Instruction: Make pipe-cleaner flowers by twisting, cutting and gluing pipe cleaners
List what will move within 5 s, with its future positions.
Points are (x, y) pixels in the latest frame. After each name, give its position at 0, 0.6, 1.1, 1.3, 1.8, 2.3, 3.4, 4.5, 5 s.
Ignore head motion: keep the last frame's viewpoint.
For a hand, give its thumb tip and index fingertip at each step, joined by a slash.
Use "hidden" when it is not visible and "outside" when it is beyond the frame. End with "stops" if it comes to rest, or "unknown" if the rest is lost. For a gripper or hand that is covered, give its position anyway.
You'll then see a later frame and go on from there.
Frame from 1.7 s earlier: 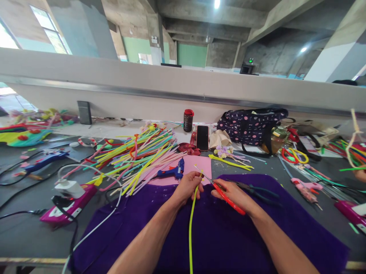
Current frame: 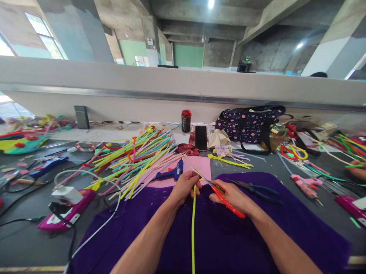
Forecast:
red-handled scissors: (221, 197) (216, 197) (216, 196) (227, 192) (227, 191) (229, 187) stops
yellow pipe cleaner: (193, 224) (192, 228) (191, 229) (188, 220) (182, 217) hidden (181, 195) (196, 190) (181, 206)
left hand: (202, 176)/(200, 179) (202, 183)/(201, 187) (204, 183)/(202, 188) (197, 176)/(198, 179) (204, 179)/(202, 179) unknown
right hand: (211, 198)/(210, 190) (209, 195)/(210, 193) (209, 194)/(209, 190) (217, 190)/(215, 182) (219, 185)/(219, 176) (222, 183)/(221, 174) (220, 188)/(216, 180) (220, 187)/(217, 180) (221, 186)/(218, 184)

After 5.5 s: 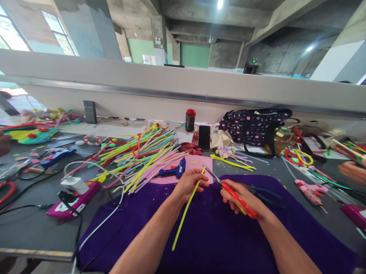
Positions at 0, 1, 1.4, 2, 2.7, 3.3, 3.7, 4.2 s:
red-handled scissors: (232, 193) (228, 194) (225, 196) (224, 196) (212, 185) (210, 187) (224, 186) (221, 188)
right hand: (221, 193)/(220, 191) (218, 194)/(217, 184) (216, 195)/(215, 187) (215, 194)/(214, 187) (205, 182)/(207, 186) (203, 185)/(207, 188) (213, 185)/(213, 181) (212, 188)/(213, 186)

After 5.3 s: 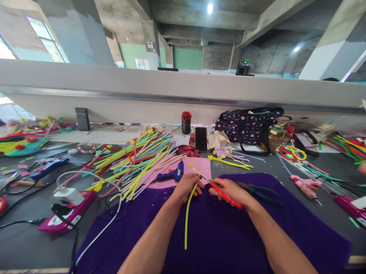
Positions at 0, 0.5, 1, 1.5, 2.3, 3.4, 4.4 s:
yellow pipe cleaner: (187, 212) (189, 211) (193, 206) (193, 201) (191, 205) (192, 207) (193, 201)
left hand: (202, 178)/(202, 180) (206, 183)/(203, 193) (203, 181)/(202, 184) (200, 175)/(200, 174) (201, 178)/(201, 176) (205, 184)/(202, 193) (201, 177)/(202, 177)

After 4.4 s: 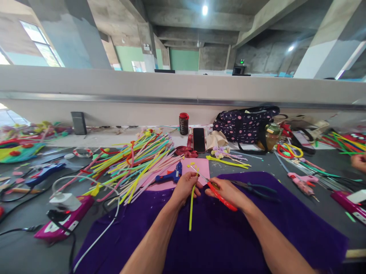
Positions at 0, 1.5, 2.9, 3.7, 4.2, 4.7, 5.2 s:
red-handled scissors: (216, 193) (218, 190) (213, 196) (225, 187) (217, 194) (216, 195) (212, 196)
yellow pipe cleaner: (192, 202) (192, 193) (196, 200) (195, 193) (197, 196) (197, 200) (197, 199)
left hand: (199, 178)/(200, 177) (198, 175)/(198, 172) (201, 185)/(201, 190) (198, 176)/(199, 178) (199, 177)/(200, 177) (200, 182)/(201, 185) (204, 184)/(202, 192)
right hand: (207, 192)/(209, 190) (208, 190)/(210, 187) (208, 193)/(208, 191) (214, 185)/(214, 181) (207, 192)/(209, 189) (208, 193)/(209, 192) (207, 194)/(207, 192)

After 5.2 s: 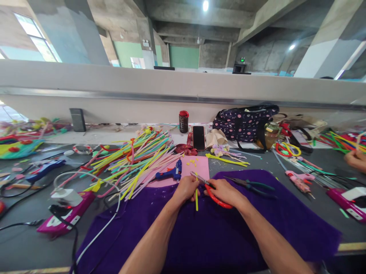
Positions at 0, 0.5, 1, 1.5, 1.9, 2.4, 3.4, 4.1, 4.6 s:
red-handled scissors: (211, 193) (219, 189) (216, 192) (214, 191) (211, 192) (221, 187) (219, 191) (215, 191) (212, 191)
yellow pipe cleaner: (197, 196) (195, 186) (196, 190) (195, 192) (195, 194) (193, 191) (189, 185) (190, 190) (198, 177)
left hand: (203, 181)/(201, 189) (198, 172)/(198, 175) (199, 174)/(200, 176) (200, 178)/(200, 182) (203, 181)/(200, 190) (200, 174)/(201, 178) (197, 171)/(197, 173) (198, 176)/(197, 181) (199, 184)/(199, 191)
right hand: (207, 191)/(206, 189) (209, 188)/(210, 182) (207, 191)/(207, 185) (206, 190)/(208, 188) (206, 190)/(205, 188) (213, 181)/(212, 175) (208, 190)/(207, 183) (207, 189)/(206, 187) (207, 190)/(208, 190)

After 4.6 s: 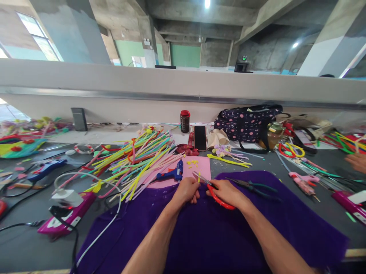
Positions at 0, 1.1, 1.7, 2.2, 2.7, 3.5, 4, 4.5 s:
red-handled scissors: (213, 193) (217, 194) (213, 194) (220, 189) (218, 193) (214, 195) (220, 189) (216, 196)
yellow pipe cleaner: (199, 178) (193, 184) (198, 176) (197, 177) (191, 182) (196, 178) (193, 174) (193, 180)
left hand: (200, 186)/(200, 193) (199, 174)/(199, 175) (199, 182)/(200, 187) (198, 181)/(198, 185) (197, 173)/(196, 175) (199, 181)/(199, 187) (197, 176)/(196, 179) (197, 176)/(196, 178)
right hand: (208, 192)/(209, 192) (207, 193)/(207, 186) (209, 191)/(210, 191) (210, 187)/(212, 186) (207, 193)/(207, 185) (207, 192)/(207, 192) (210, 186)/(209, 185) (206, 196)/(205, 186)

